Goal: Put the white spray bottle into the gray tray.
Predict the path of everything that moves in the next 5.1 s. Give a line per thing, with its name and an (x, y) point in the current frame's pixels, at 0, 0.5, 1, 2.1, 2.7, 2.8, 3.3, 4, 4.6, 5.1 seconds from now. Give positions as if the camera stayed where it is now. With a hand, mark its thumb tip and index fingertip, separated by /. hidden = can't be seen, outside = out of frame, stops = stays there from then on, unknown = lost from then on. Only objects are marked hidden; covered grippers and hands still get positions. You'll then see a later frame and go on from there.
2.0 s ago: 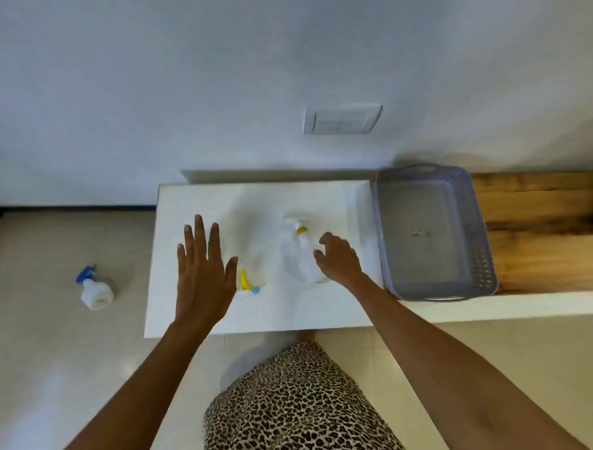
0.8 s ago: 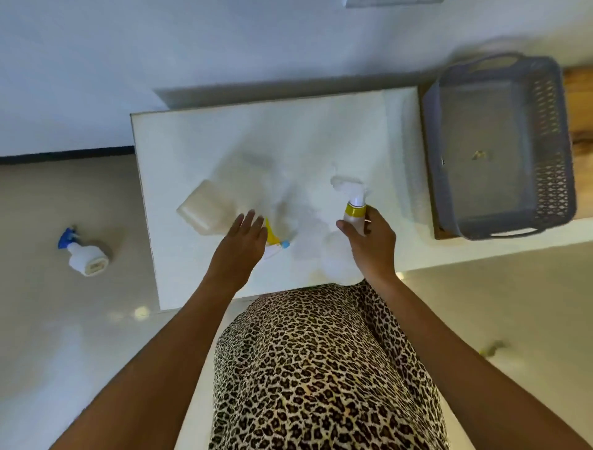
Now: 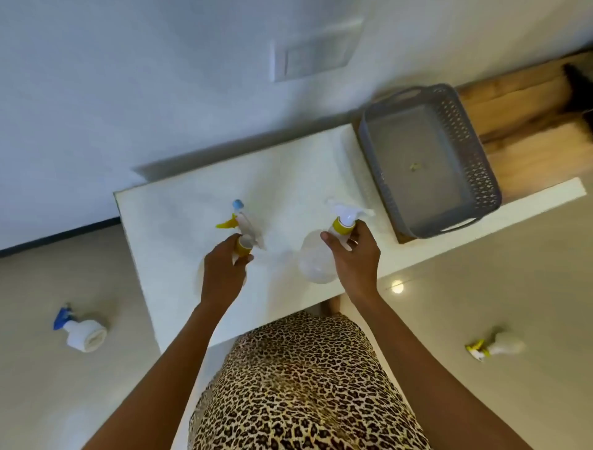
white spray bottle with white nozzle and yellow collar: (327, 245) (460, 186) (489, 179) (487, 186) stops
spray bottle with yellow trigger and light blue nozzle: (239, 247) (323, 222) (389, 207) (447, 187) (436, 186) (445, 181) (432, 196) stops
left hand: (247, 254)/(248, 240) (352, 200)/(342, 204) (424, 180)/(409, 177) (485, 171)/(469, 162) (461, 191)/(439, 178) (453, 189)/(434, 179) (441, 187)/(426, 180) (504, 228)/(493, 214) outside outside
right hand: (322, 233)/(337, 223) (475, 184)/(492, 172) (498, 174)/(508, 168) (499, 153)/(485, 136) (488, 164)/(482, 154) (488, 163)/(482, 152) (469, 188)/(464, 180) (534, 221)/(537, 196) outside outside

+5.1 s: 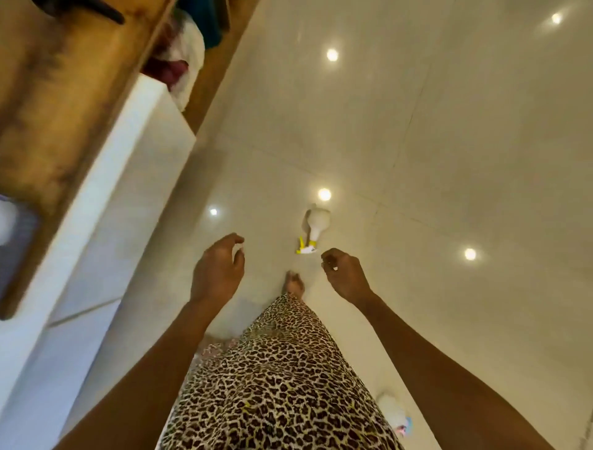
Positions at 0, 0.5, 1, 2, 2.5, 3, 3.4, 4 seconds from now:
white spray bottle with yellow nozzle and trigger: (316, 225) (316, 225) (316, 222) (192, 143) outside outside outside outside
left hand: (247, 246)/(248, 234) (278, 238)/(274, 226) (275, 233)/(272, 224) (162, 161)/(158, 143) outside unknown
right hand: (329, 264)/(325, 260) (316, 247)/(320, 249) (305, 236)/(309, 243) (207, 124)/(204, 132) outside outside outside outside

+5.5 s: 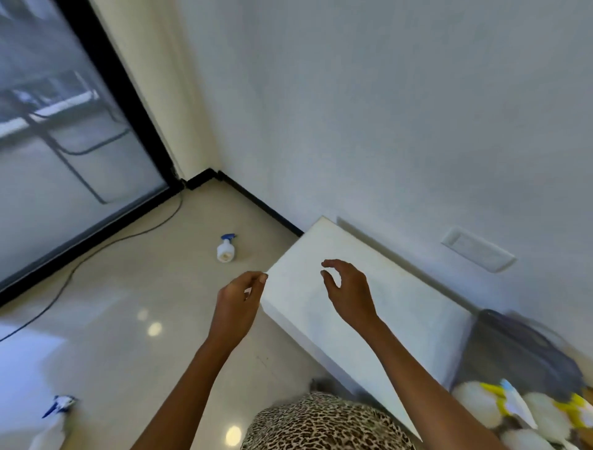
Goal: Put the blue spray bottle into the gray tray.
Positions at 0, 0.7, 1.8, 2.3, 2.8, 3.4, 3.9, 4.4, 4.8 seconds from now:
spray bottle with blue head: (226, 249) (226, 249) (224, 247) (220, 246) (203, 178) (237, 147) (348, 232) (487, 301) (533, 322)
left hand: (263, 275)/(267, 271) (166, 176)/(172, 180) (204, 233)/(208, 235) (204, 234)/(206, 236) (201, 175)/(198, 172) (236, 131)/(236, 127) (361, 220)/(361, 210) (504, 300)/(506, 282) (572, 310)/(572, 293)
right hand: (324, 272)/(321, 263) (220, 186)/(220, 186) (221, 237)/(227, 240) (214, 236)/(218, 238) (190, 169)/(200, 169) (239, 127)/(249, 131) (411, 208)/(413, 205) (571, 279)/(575, 271) outside

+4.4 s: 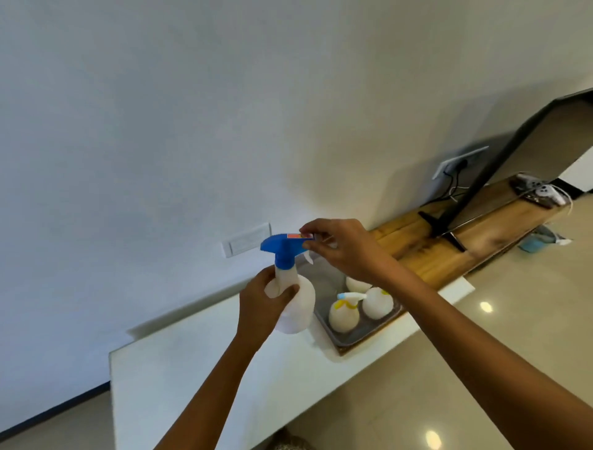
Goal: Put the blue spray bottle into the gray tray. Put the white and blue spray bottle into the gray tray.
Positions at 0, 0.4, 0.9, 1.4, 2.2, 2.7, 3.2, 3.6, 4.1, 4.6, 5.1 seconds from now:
spray bottle with blue head: (291, 289) (317, 264) (329, 241) (332, 270) (326, 286) (325, 291) stops
left hand: (296, 282)/(284, 267) (320, 243)/(309, 231) (329, 228)/(319, 216) (308, 259)/(302, 252) (308, 270)/(302, 265) (286, 298)/(279, 290) outside unknown
right hand: (304, 241)/(300, 231) (319, 213)/(325, 212) (344, 213)/(329, 209) (340, 258)/(337, 255) (332, 273)/(329, 270) (312, 270)/(305, 264) outside outside unknown

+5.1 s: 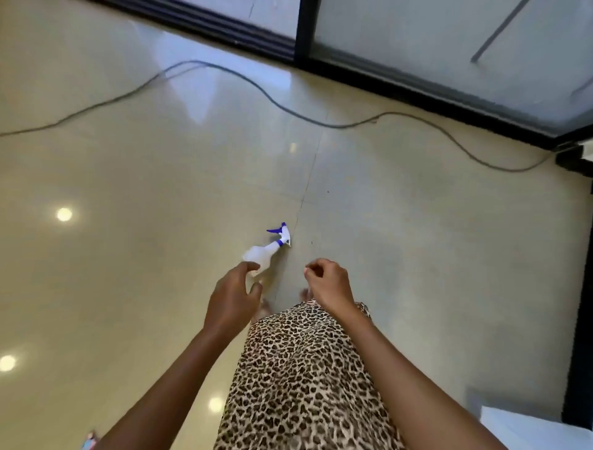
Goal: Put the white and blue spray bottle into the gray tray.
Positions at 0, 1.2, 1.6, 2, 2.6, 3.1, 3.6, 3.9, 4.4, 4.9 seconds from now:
white spray bottle with dark blue trigger and collar: (263, 253) (284, 222) (480, 219) hidden hidden hidden hidden hidden outside outside
left hand: (261, 275)/(258, 259) (295, 244)/(262, 214) (523, 283)/(467, 171) unknown
right hand: (303, 266)/(302, 269) (283, 209)/(290, 213) (504, 198)/(511, 192) unknown

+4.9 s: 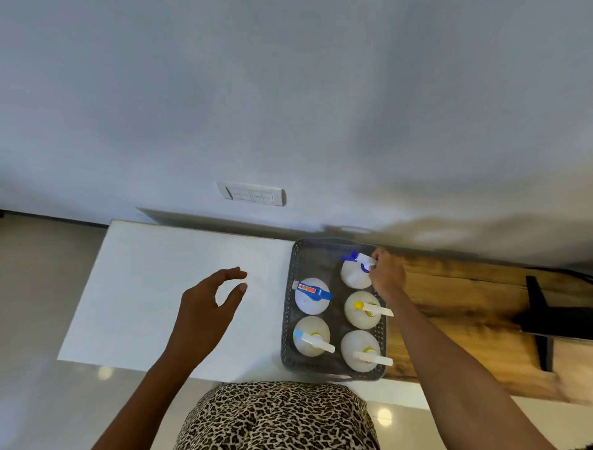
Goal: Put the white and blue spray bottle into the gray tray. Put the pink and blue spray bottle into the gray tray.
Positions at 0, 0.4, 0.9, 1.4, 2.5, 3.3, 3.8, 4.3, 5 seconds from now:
left hand: (243, 284)/(247, 271) (243, 292)/(246, 278) (95, 386)/(99, 362) outside unknown
right hand: (372, 268)/(372, 261) (363, 270)/(370, 250) (220, 284)/(219, 260) outside unknown

